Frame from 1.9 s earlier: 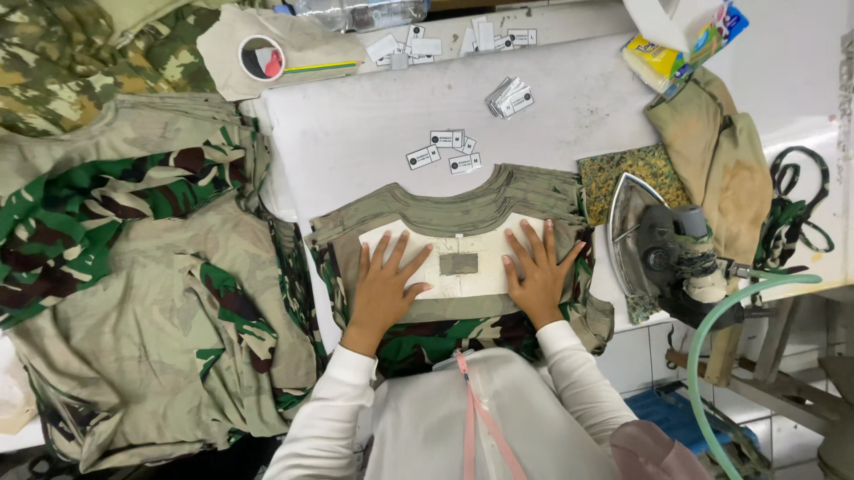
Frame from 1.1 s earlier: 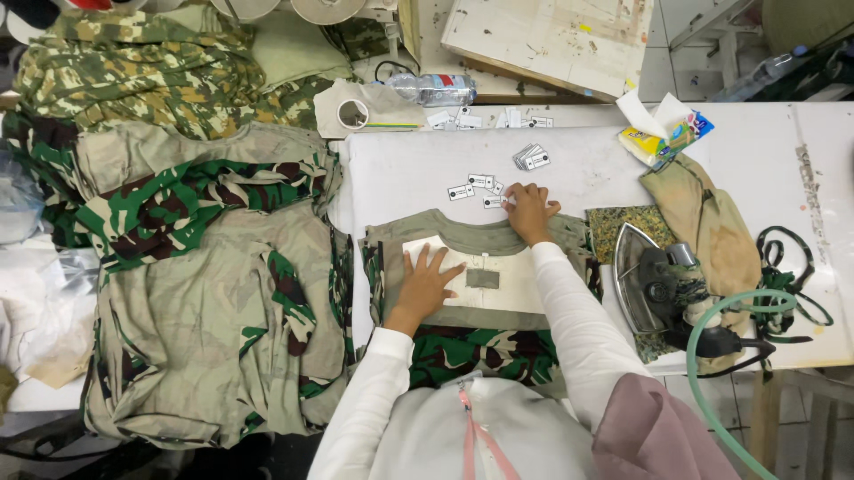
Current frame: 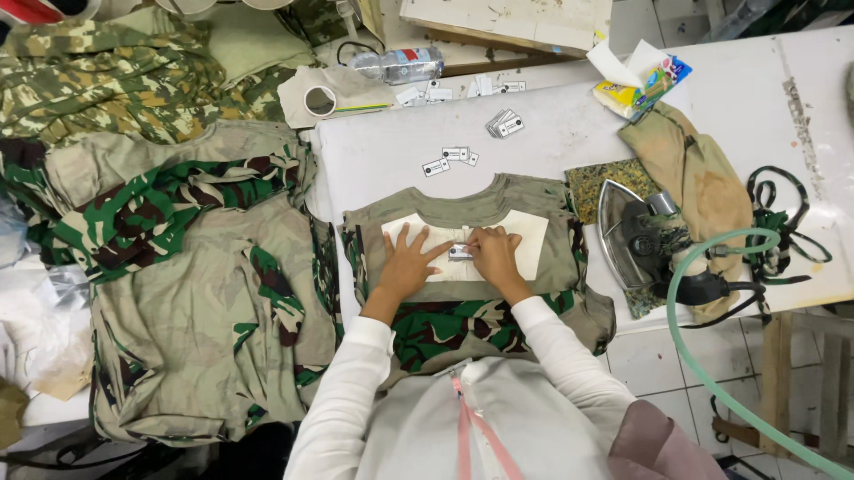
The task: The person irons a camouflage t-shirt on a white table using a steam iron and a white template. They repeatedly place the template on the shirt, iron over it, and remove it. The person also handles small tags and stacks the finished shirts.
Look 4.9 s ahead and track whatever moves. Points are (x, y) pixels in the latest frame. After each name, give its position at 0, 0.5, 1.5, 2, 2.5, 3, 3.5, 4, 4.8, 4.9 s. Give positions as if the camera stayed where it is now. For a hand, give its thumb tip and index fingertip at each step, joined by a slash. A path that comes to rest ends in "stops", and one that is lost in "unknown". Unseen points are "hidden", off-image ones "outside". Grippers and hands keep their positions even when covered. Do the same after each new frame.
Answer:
white cutout template: (463, 251) (463, 251) (463, 251) (439, 250) (315, 251) (286, 279) stops
steam iron with green hose: (645, 243) (645, 243) (503, 256) (484, 248) (500, 273) (534, 237) (644, 229) stops
stack of camouflage shirts: (467, 284) (467, 284) (467, 284) (467, 284) (467, 284) (467, 284) (470, 288) (475, 287) (464, 259) (464, 259)
left hand: (438, 271)/(449, 242) (440, 272)/(451, 256) (440, 272)/(451, 254) (412, 262)/(378, 240) (281, 303)/(228, 304) (433, 368)/(440, 347) (411, 354)/(417, 350) (395, 237)/(400, 235) (502, 302)/(518, 285) (472, 259)/(472, 235)
right hand: (469, 250)/(470, 246) (476, 253)/(490, 239) (490, 259)/(498, 227) (466, 236)/(482, 223) (491, 280)/(498, 255) (517, 216)/(538, 205) (601, 237)/(623, 205) (570, 237)/(568, 236) (497, 245)/(486, 222) (496, 248)/(486, 225)

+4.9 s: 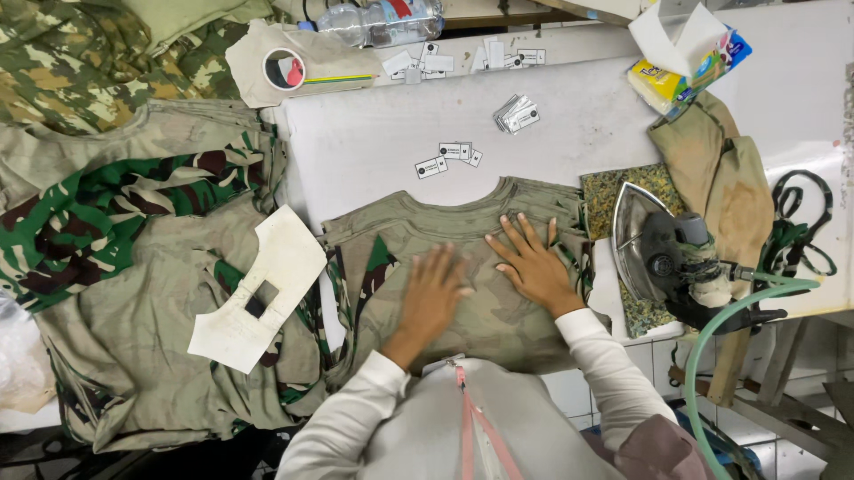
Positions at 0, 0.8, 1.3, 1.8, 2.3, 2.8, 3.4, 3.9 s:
white cutout template: (260, 293) (260, 293) (260, 293) (261, 282) (309, 322) (447, 272) (456, 269) (457, 267)
left hand: (469, 286)/(470, 254) (463, 288)/(475, 259) (372, 287)/(371, 265) (224, 320)/(207, 337) (265, 361)/(239, 365) (374, 265)/(364, 260) (422, 285)/(416, 251) (426, 288)/(416, 249)
right hand: (496, 267)/(486, 238) (488, 286)/(478, 256) (499, 261)/(499, 228) (515, 258)/(537, 224) (526, 256)/(545, 224) (541, 258)/(551, 226) (513, 262)/(516, 236) (508, 264)/(509, 237)

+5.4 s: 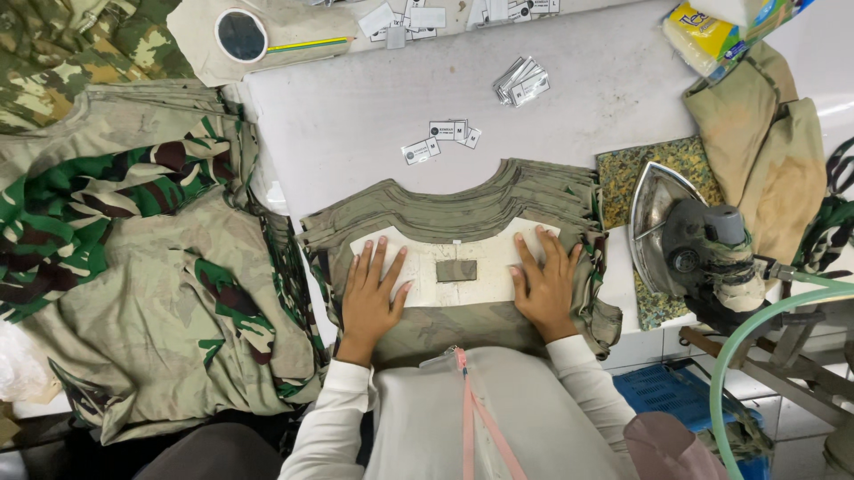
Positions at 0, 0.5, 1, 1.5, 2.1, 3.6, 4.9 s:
steam iron with green hose: (687, 248) (687, 248) (687, 248) (687, 248) (687, 248) (687, 248) (680, 273)
small white tag: (420, 151) (420, 151) (420, 151) (420, 151) (434, 133) (457, 266) (466, 265)
left hand: (412, 283)/(406, 249) (416, 285)/(408, 250) (430, 297)/(424, 256) (429, 296)/(423, 257) (428, 296)/(426, 254) (429, 298)/(437, 259) (434, 304)/(453, 277)
right hand: (510, 266)/(516, 237) (501, 269)/(517, 238) (504, 275)/(519, 244) (513, 260)/(520, 241) (440, 143)/(441, 132) (474, 269)/(472, 269) (682, 274)/(723, 240)

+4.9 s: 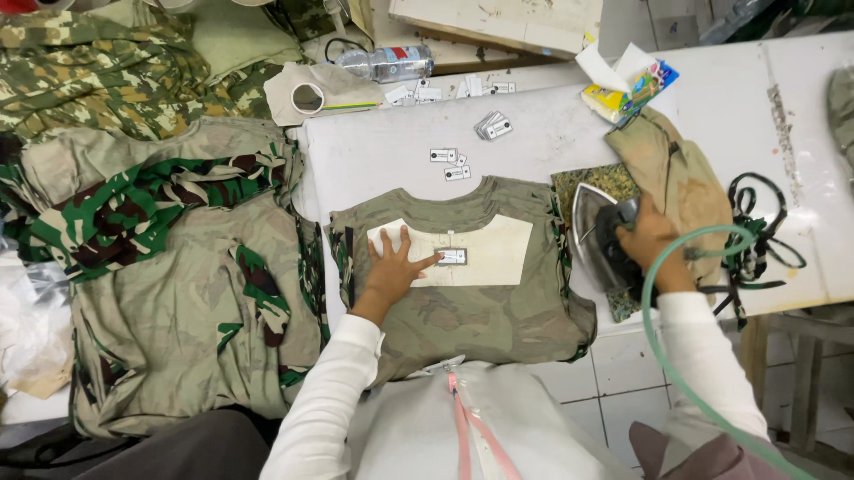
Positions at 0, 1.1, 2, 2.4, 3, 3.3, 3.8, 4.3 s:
white cutout template: (451, 255) (415, 252) (248, 226) stops
steam iron with green hose: (615, 241) (446, 236) (460, 262) (520, 236) (634, 208) stops
left hand: (424, 275)/(440, 253) (397, 254)/(375, 236) (268, 277)/(215, 306) (403, 244)/(402, 219) (397, 238)/(380, 214) (395, 237)/(383, 220) (394, 252)/(378, 232) (381, 225)/(371, 221)
right hand: (615, 237)/(636, 207) (430, 209)/(443, 201) (444, 260)/(454, 235) (509, 220)/(530, 208) (524, 213)/(527, 187) (514, 221)/(517, 211) (527, 290)/(530, 300) (510, 210)/(508, 205)

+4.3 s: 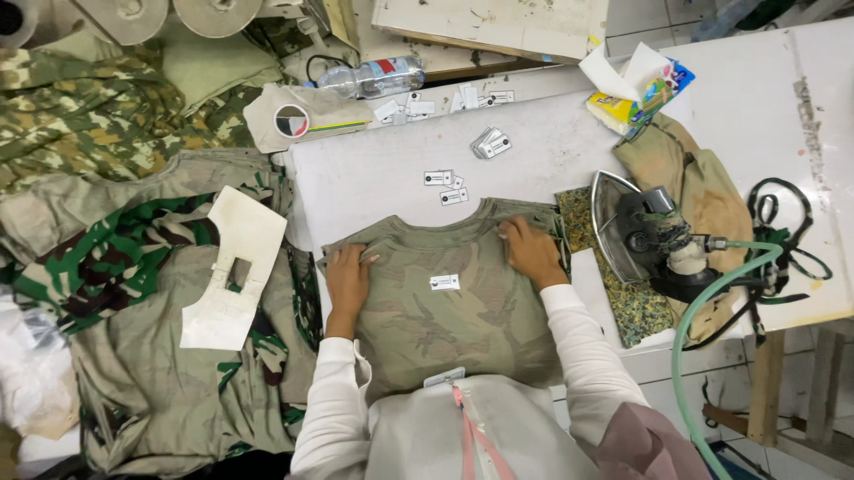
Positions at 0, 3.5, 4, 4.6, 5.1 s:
small white tag: (444, 281) hidden outside outside outside
stack of camouflage shirts: (447, 296) outside outside outside outside

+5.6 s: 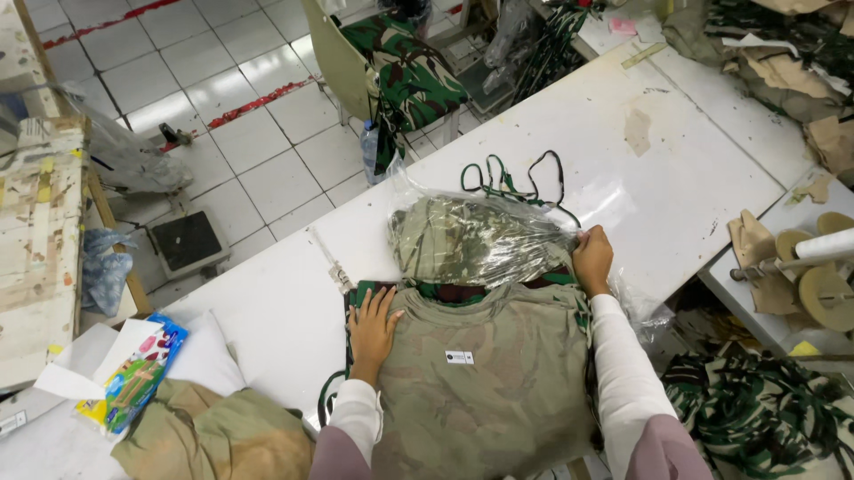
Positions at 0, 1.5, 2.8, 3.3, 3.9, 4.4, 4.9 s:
small white tag: (459, 357) (447, 351) outside hidden hidden hidden hidden
stack of camouflage shirts: (470, 373) (464, 382) outside outside hidden hidden hidden
clear plastic bag of camouflage fabric: (491, 243) (493, 292) (493, 292) hidden hidden hidden hidden
left hand: (400, 312)/(394, 289) (362, 403)/(319, 415) unknown
right hand: (582, 233)/(587, 240) (539, 457)/(573, 434) unknown

